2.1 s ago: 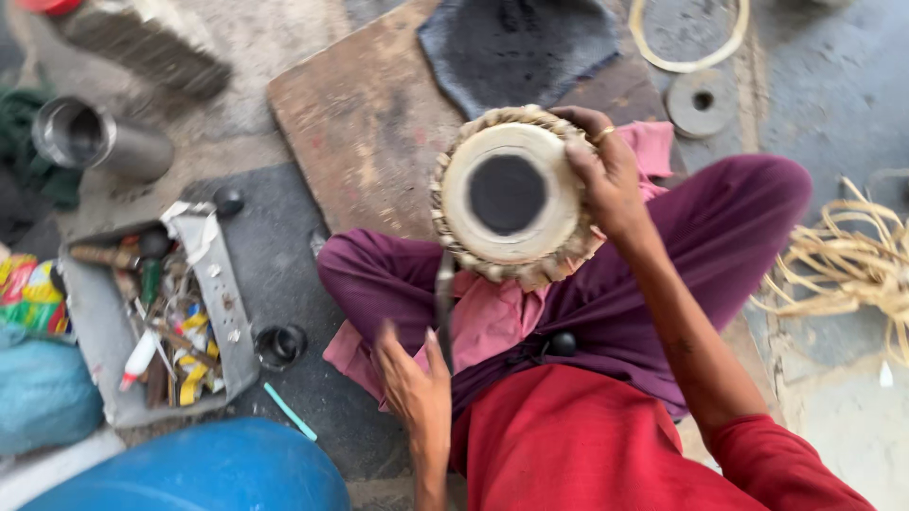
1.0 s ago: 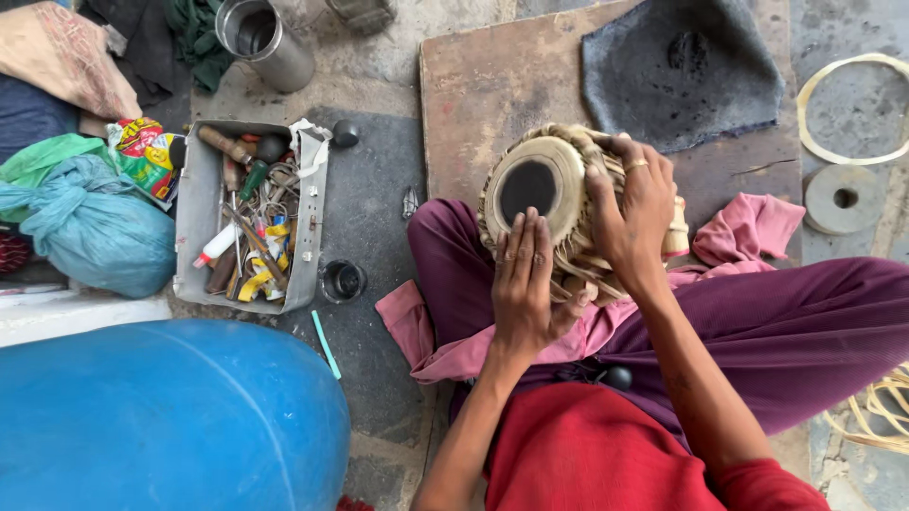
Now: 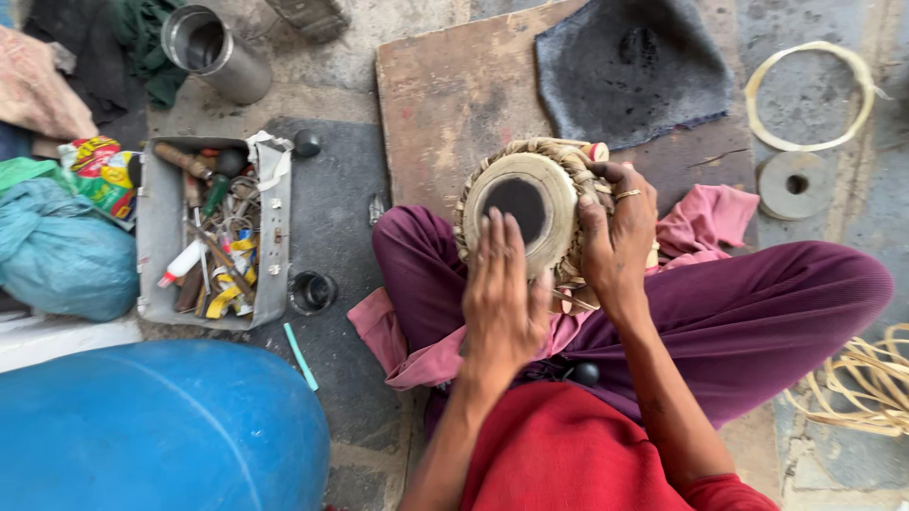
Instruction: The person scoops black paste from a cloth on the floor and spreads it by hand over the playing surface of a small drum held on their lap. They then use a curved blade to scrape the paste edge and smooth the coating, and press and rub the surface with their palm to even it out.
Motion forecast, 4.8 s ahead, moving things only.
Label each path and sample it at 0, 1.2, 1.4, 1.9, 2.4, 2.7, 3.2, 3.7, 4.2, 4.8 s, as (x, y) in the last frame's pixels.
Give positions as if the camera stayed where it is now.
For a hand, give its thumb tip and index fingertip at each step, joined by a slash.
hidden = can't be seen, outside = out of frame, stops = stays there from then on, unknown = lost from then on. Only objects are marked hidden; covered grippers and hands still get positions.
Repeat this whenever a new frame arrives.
small laced tabla drum: (537, 220) (622, 238) (620, 235) (622, 244) (630, 244) (633, 254) stops
curved metal blade: hidden (445, 224) (612, 254) outside outside outside hidden hidden hidden hidden
left hand: (551, 257)/(516, 204) (443, 293)/(447, 294) (600, 341)/(611, 330) (559, 254)/(562, 237) (605, 193)/(603, 154) (613, 183)/(619, 164) (615, 186)/(613, 172) (611, 183)/(612, 166) stops
right hand: (590, 198)/(600, 169) (707, 241)/(711, 204) (752, 314)/(739, 270) outside (630, 327)/(632, 270) (634, 316)/(650, 262) (622, 305)/(623, 254) (626, 303)/(644, 253) (624, 291)/(630, 245) (636, 303)/(649, 258)

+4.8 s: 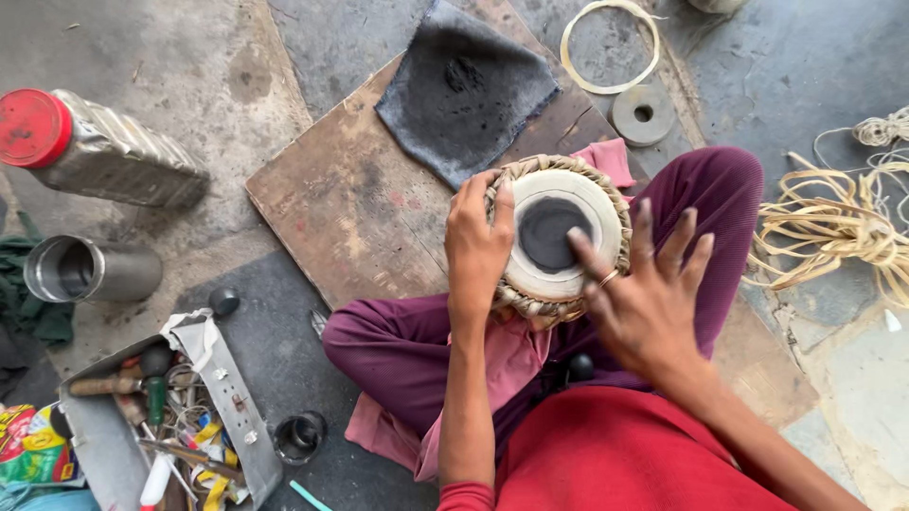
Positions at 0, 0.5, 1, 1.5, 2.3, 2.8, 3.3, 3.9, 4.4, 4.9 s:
right hand: (583, 275)/(570, 233) (560, 283)/(545, 240) (572, 265)/(559, 220) (595, 273)/(578, 227) (576, 286)/(575, 231) (561, 311)/(551, 253) (554, 297)/(544, 243) (564, 302)/(555, 241) (572, 299)/(559, 248) (569, 257)/(552, 213)

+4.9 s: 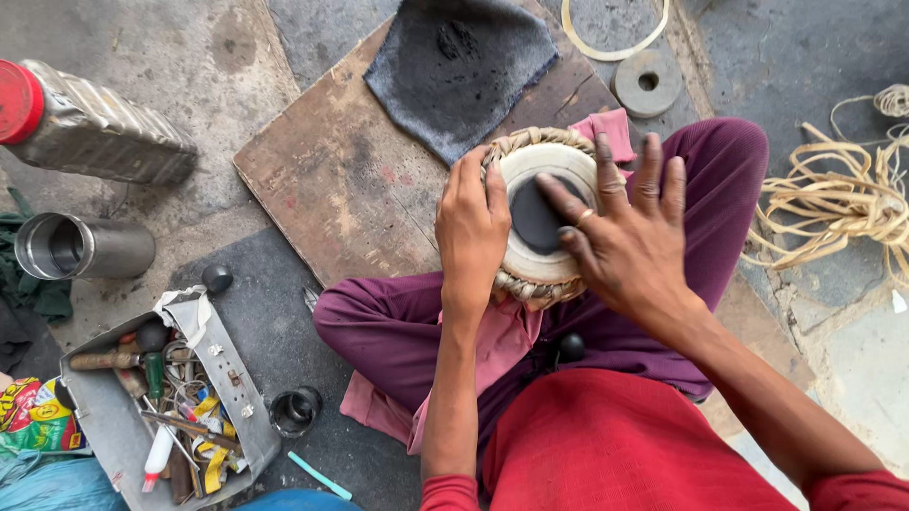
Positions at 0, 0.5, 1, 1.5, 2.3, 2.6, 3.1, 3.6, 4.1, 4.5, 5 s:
small laced tabla drum: (547, 216) (545, 217) (545, 216) (542, 213) (541, 212) (528, 210) (546, 188) (552, 175) (543, 184) (491, 202) (458, 231)
left hand: (493, 167)/(485, 146) (491, 168)/(483, 149) (488, 168)/(482, 149) (491, 166)/(483, 147) (481, 166)/(475, 149) (474, 163)/(473, 142) (493, 126)/(486, 113) (505, 112)/(498, 107) (489, 131)/(482, 120) (502, 134)/(447, 96) (456, 163)/(441, 97)
right hand: (565, 236)/(548, 189) (555, 242)/(546, 191) (556, 243)/(548, 189) (559, 237)/(548, 181) (578, 288)/(560, 228) (534, 219)/(524, 155) (588, 249)/(642, 172) (564, 239)/(592, 169) (571, 214)/(590, 166) (560, 185)/(551, 134) (510, 207)/(502, 185)

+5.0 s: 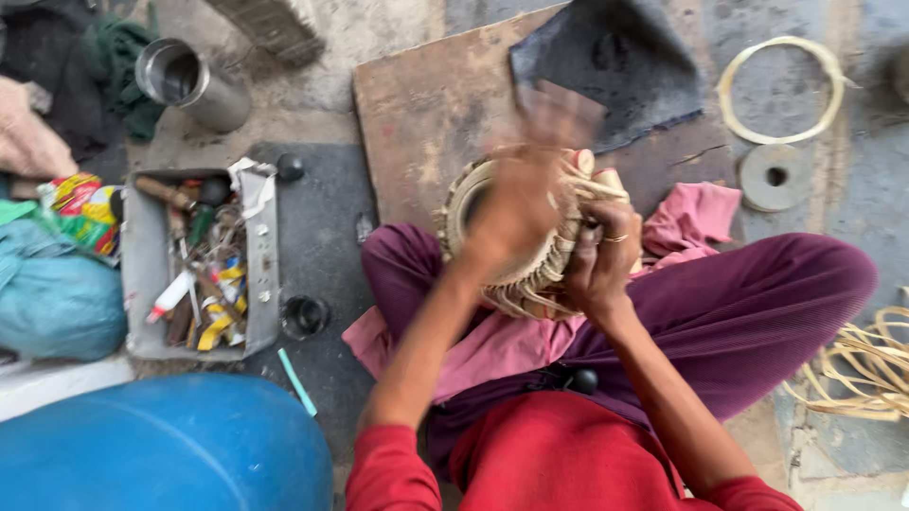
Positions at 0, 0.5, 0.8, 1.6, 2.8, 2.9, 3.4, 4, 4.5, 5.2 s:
small laced tabla drum: (525, 231) (544, 221) (559, 220) (556, 219) (563, 214) (569, 211) (571, 204) (610, 224) (631, 228) (652, 222)
left hand: (556, 168)/(575, 101) (606, 228)/(612, 192) (628, 233)/(627, 192) (621, 155)/(611, 95) (619, 233)/(644, 213) (614, 131)/(635, 88) (643, 249)/(665, 229) (565, 238)/(527, 176) (581, 233)/(558, 194) (603, 222)/(578, 173)
right hand: (585, 231)/(588, 208) (629, 216)/(623, 199) (647, 226)/(641, 212) (641, 227)/(629, 209) (647, 236)/(643, 224) (655, 231)/(646, 223) (651, 228)/(645, 221) (698, 256)/(733, 237) (582, 198)/(575, 133) (610, 147)/(594, 99)

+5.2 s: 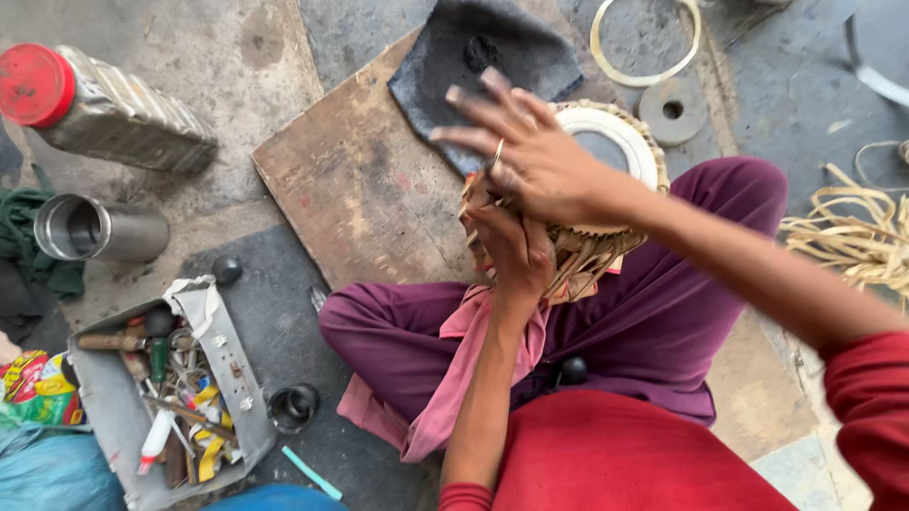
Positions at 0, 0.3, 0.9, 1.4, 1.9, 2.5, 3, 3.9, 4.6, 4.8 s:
small laced tabla drum: (575, 196) (576, 191) (574, 198) (546, 232) (539, 227) (533, 228) (538, 220) (560, 230) stops
left hand: (532, 211)/(491, 176) (528, 207)/(496, 179) (515, 209)/(478, 181) (474, 210)/(448, 192) (586, 189)/(571, 127) (725, 410)/(746, 303) (585, 193)/(536, 118) (631, 183)/(621, 77) (681, 275)/(679, 255) (638, 213)/(633, 190)
right hand: (517, 137)/(484, 99) (517, 118)/(484, 81) (510, 109)/(490, 76) (591, 96)/(518, 128) (647, 132)/(584, 133) (605, 152)/(574, 153) (574, 107)/(581, 135) (560, 117)/(553, 116) (552, 129)/(552, 84) (548, 124)/(524, 113)

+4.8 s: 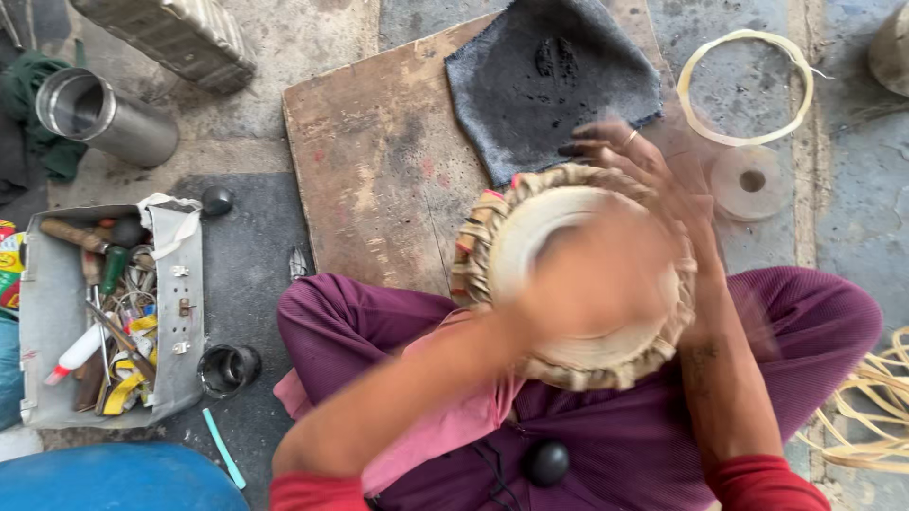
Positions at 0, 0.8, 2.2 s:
left hand: (677, 284)/(678, 257) (651, 444)/(638, 312) (576, 395)/(597, 331)
right hand: (604, 156)/(582, 139) (605, 149)/(581, 168) outside/(573, 492)

